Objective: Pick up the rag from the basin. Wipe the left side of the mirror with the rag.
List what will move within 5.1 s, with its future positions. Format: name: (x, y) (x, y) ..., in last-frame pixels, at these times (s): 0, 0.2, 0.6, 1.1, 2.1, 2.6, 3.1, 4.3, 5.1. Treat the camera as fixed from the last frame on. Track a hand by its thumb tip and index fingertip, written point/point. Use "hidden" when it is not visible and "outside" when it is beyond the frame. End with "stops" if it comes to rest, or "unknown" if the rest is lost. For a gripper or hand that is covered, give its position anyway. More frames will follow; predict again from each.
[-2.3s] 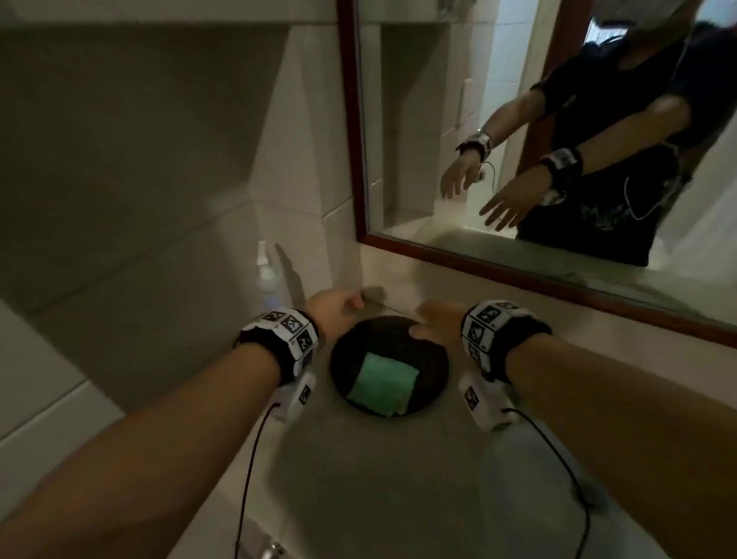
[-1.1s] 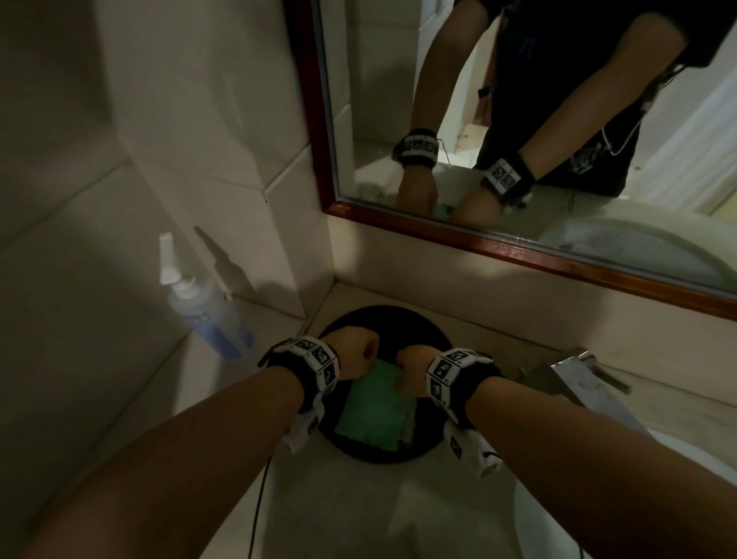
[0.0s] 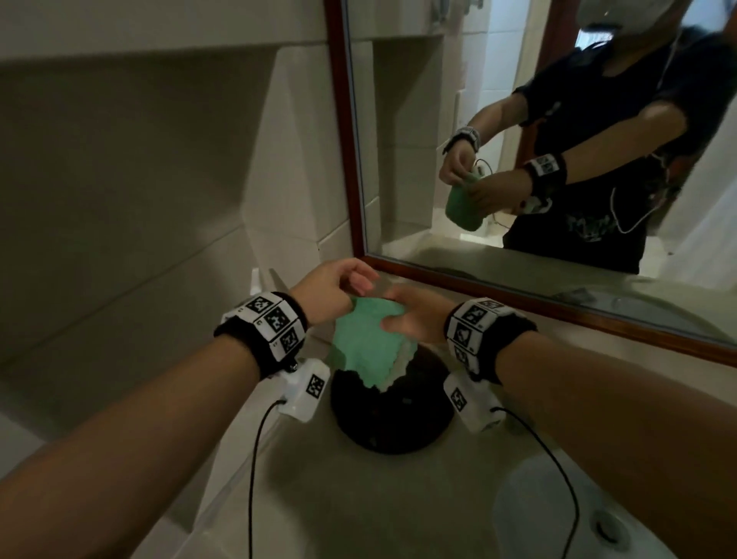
green rag: (373, 341) (367, 328) (357, 320) (360, 287) outside outside outside outside outside
left hand: (347, 307)/(375, 281) (346, 301)/(360, 289) (356, 289)/(357, 296) (366, 260)/(374, 263) outside outside outside outside outside
right hand: (379, 322)/(380, 310) (378, 304)/(378, 296) (366, 299)/(371, 299) (374, 272)/(378, 264) outside outside outside outside (359, 24)/outside

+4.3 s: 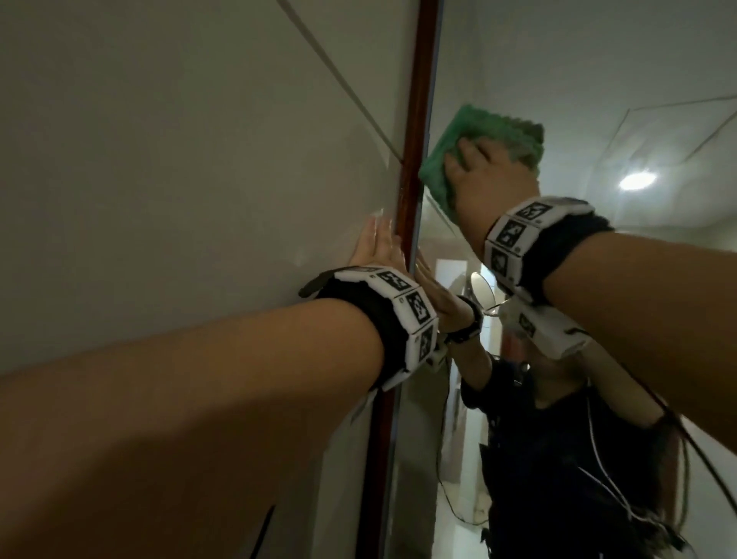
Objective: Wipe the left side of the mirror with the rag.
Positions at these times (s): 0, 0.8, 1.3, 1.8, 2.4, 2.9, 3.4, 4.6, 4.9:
green rag: (474, 148) (447, 330) (434, 419) (433, 416) (425, 506) (426, 523) outside (441, 438) (503, 313)
left hand: (412, 294)/(401, 239) (412, 339)/(404, 281) (406, 350)/(400, 294) (390, 415)/(391, 357) (373, 551)/(374, 474) outside/(375, 499) outside/(372, 506) (396, 477)/(401, 410) (397, 473)/(395, 409)
right hand: (456, 201)/(449, 153) (425, 387)/(407, 336) (421, 486)/(408, 432) (417, 470)/(402, 417) outside/(391, 508) outside/(395, 529) outside (430, 543)/(410, 470) (469, 359)/(481, 293)

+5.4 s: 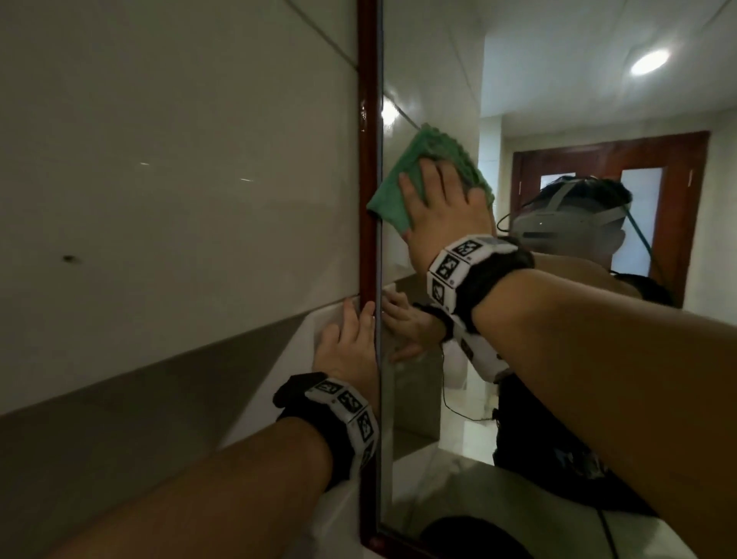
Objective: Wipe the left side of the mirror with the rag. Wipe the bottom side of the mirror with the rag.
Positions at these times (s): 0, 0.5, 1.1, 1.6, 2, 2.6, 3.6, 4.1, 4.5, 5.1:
green rag: (424, 180) (415, 356) (410, 419) (407, 503) (402, 492) (465, 543) (465, 532) (479, 551) outside outside
left hand: (382, 353)/(374, 307) (375, 368)/(378, 326) (368, 420)/(375, 369) (368, 445)/(369, 389) (371, 445)/(372, 390) (370, 445)/(373, 392) outside/(455, 547) outside/(461, 535) outside outside
right hand: (405, 228)/(404, 169) (416, 407)/(389, 357) (412, 468)/(377, 431) (421, 548)/(380, 510) (409, 534)/(378, 494) outside/(436, 553) outside/(448, 552) outside outside outside

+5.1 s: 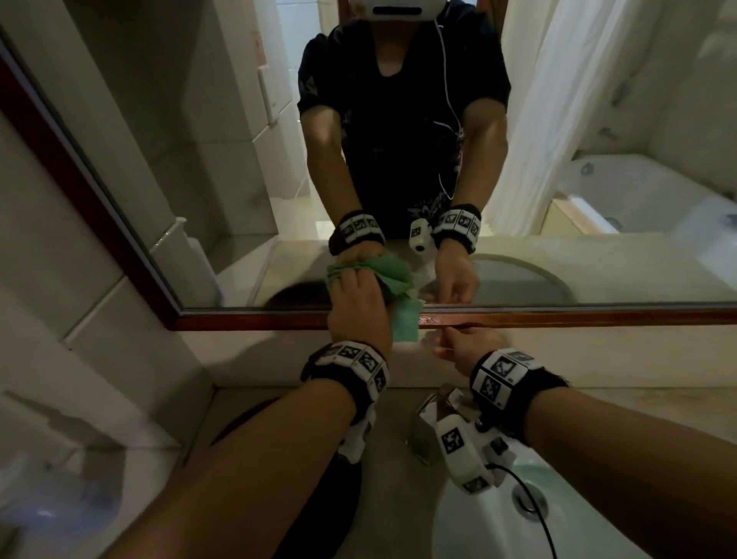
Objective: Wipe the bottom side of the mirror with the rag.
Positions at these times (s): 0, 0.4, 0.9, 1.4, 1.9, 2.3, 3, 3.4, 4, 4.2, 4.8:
green rag: (380, 290) (374, 288) (322, 268) (422, 279) (299, 268) (480, 281) (492, 278) (617, 227) (462, 260) (562, 247) (454, 248)
left hand: (393, 322)/(374, 299) (388, 309)/(362, 283) (325, 288)/(338, 264) (413, 299)/(438, 285) (295, 279)/(329, 267) (471, 301)/(489, 287) (481, 304)/(509, 284) (615, 250)/(635, 231) (447, 271)/(499, 259) (557, 267)/(593, 249) (445, 258)/(484, 245)
right hand: (447, 330)/(440, 334) (454, 320)/(447, 330) (454, 317)/(451, 329) (451, 318)/(445, 324) (441, 318)/(432, 328) (495, 316)/(484, 322) (543, 313)/(543, 320) (569, 319)/(560, 318) (557, 321)/(556, 327) stops

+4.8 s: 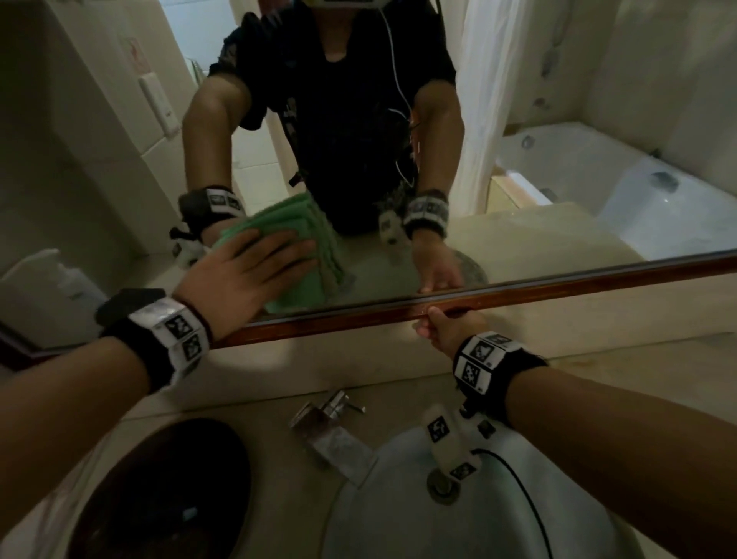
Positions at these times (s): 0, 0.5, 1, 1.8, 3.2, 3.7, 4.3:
green rag: (280, 258) (384, 277) (240, 293) (470, 269) (469, 255) (495, 261) (488, 259)
left hand: (274, 269)/(311, 251) (377, 295)/(406, 274) (230, 305)/(271, 288) (445, 296)/(482, 276) (454, 345)/(451, 323) (486, 341)/(469, 319) (483, 361)/(476, 306)
right hand: (432, 307)/(424, 318) (433, 311)/(430, 322) (436, 311)/(431, 319) (495, 307)/(493, 316) (470, 280)/(450, 276) (490, 286)/(472, 283) (488, 287)/(466, 285)

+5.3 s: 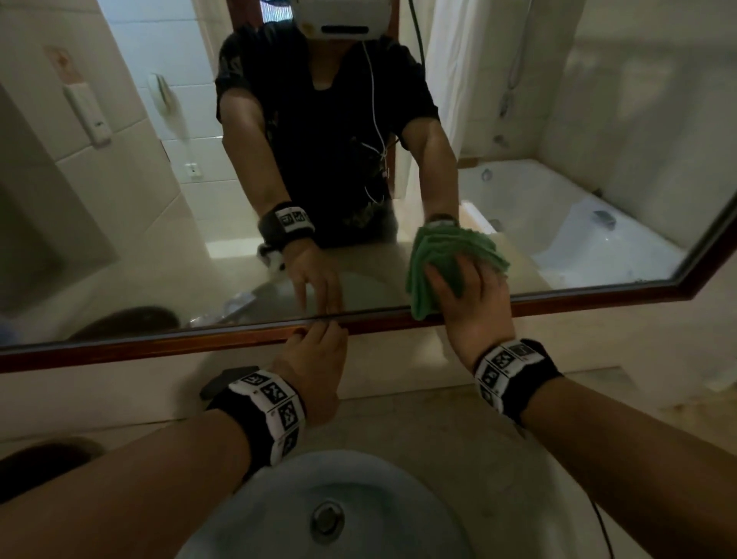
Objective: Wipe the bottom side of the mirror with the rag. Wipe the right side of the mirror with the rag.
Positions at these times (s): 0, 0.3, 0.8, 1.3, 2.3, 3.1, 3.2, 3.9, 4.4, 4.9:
green rag: (453, 270) (359, 276) (517, 270) (490, 274) (545, 263) (596, 238) (628, 253) (625, 256) (666, 249) (711, 199)
left hand: (339, 385)/(347, 323) (333, 393)/(344, 330) (437, 369)/(449, 313) (466, 370)/(455, 335) (530, 328)/(519, 312) (568, 344)/(565, 299) (570, 344)/(567, 300) (585, 340)/(577, 303) (593, 336)/(581, 301) (624, 304)/(636, 281)
right hand: (443, 285)/(437, 254) (357, 310)/(331, 295) (522, 288)/(488, 278) (503, 295)/(472, 282) (545, 280)/(521, 260) (589, 263)/(576, 237) (614, 279)/(607, 251) (607, 280)/(607, 251) (662, 244)/(709, 248) (700, 194)/outside

